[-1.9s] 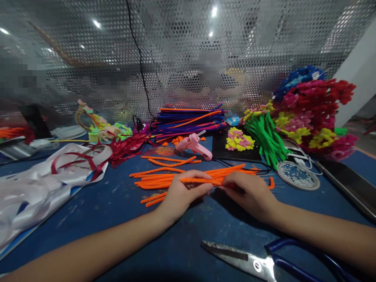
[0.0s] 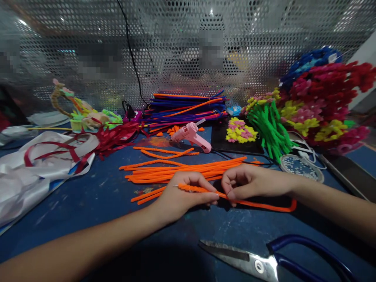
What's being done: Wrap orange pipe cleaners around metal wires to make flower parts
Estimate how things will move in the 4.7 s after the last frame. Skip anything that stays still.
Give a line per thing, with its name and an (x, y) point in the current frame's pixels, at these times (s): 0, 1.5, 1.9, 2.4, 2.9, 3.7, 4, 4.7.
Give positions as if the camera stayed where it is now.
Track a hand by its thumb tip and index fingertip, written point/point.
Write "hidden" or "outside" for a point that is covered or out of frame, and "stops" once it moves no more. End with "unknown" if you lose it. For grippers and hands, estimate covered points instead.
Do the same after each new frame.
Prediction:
orange pipe cleaner wound on metal wire: (230, 199) (238, 195) (240, 173) (241, 170) (235, 204) (265, 208) hidden (263, 205)
left hand: (220, 198)/(216, 199) (211, 188)/(212, 189) (210, 186)/(214, 190) (207, 182)/(210, 186) (207, 191)/(207, 194) (232, 247)/(230, 230) unknown
right hand: (228, 201)/(232, 202) (235, 194)/(239, 195) (227, 187)/(222, 182) (225, 176)/(224, 194) (225, 190)/(227, 193) (276, 253)/(259, 243) unknown

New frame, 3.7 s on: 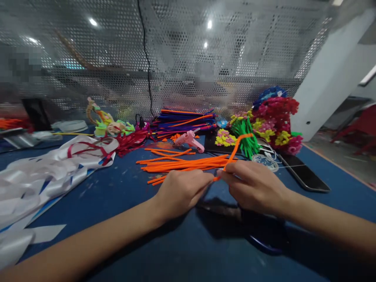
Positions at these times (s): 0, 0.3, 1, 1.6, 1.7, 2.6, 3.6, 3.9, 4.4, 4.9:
orange pipe cleaner wound on metal wire: (226, 166) (237, 200) (224, 162) (235, 192) (235, 196) (247, 184) (230, 201) (228, 183) (229, 172) (227, 195)
left hand: (211, 183)/(212, 183) (218, 204)/(225, 199) (215, 187)/(214, 184) (213, 193)/(214, 188) (212, 193)/(213, 188) (215, 194)/(214, 193) (212, 193)/(214, 191) (213, 195)/(216, 192) (213, 195)/(214, 191) (210, 191)/(212, 189)
right hand: (228, 179)/(224, 183) (246, 200)/(246, 205) (225, 180)/(222, 171) (240, 192)/(233, 189) (241, 196)/(231, 192) (224, 195)/(225, 199) (232, 197)/(222, 195) (230, 198)/(227, 196) (228, 192)/(234, 182) (230, 193)/(220, 193)

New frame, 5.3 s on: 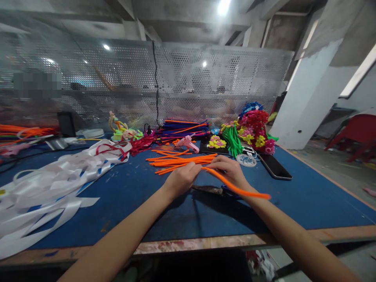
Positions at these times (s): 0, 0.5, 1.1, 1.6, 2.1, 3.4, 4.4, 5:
orange pipe cleaner wound on metal wire: (220, 177) (216, 158) (200, 164) (203, 167) (202, 161) (202, 165) (206, 157) (203, 158)
left hand: (198, 171)/(199, 172) (202, 172)/(200, 173) (196, 167)/(197, 171) (193, 164)/(196, 163) (198, 171)/(200, 170) (196, 170)/(197, 169) (195, 168)/(195, 168) (197, 168)/(199, 167)
right hand: (209, 170)/(207, 172) (206, 168)/(213, 168) (205, 167)/(197, 167) (199, 162)/(196, 162) (204, 163)/(204, 162) (209, 166)/(203, 169) (201, 162)/(204, 170) (203, 166)/(199, 165)

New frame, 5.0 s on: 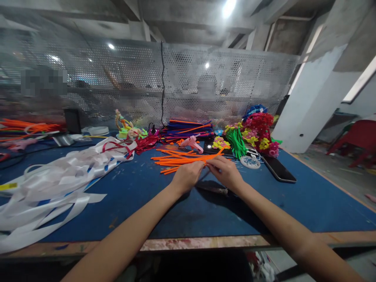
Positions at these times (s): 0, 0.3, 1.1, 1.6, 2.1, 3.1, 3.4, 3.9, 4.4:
orange pipe cleaner wound on metal wire: (209, 158) (208, 162) (209, 159) (209, 163) (214, 156) (208, 164) (209, 168) (209, 162) (207, 165)

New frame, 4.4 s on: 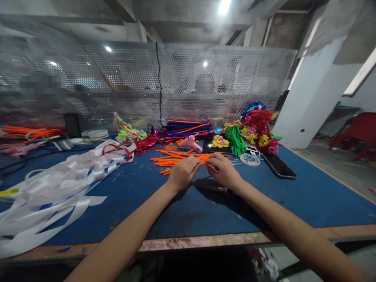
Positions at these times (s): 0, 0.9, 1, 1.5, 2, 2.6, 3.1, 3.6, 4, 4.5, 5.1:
right hand: (209, 166)/(203, 167) (209, 167)/(205, 169) (207, 168)/(205, 168) (205, 162)/(208, 170) (206, 168)/(205, 170) (206, 165)/(205, 168) (208, 166)/(205, 166) (211, 165)/(206, 167) (206, 166)/(205, 167) (205, 162)/(211, 159) (209, 163)/(205, 166)

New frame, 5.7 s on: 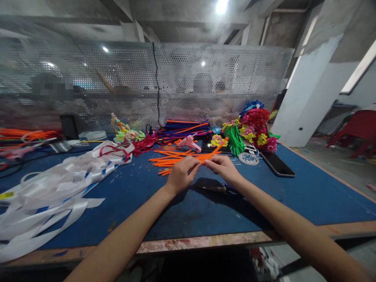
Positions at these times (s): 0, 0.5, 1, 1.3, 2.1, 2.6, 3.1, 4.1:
orange pipe cleaner wound on metal wire: (206, 158) (206, 167) (203, 160) (202, 163) (205, 159) (204, 165) (204, 166) (205, 163)

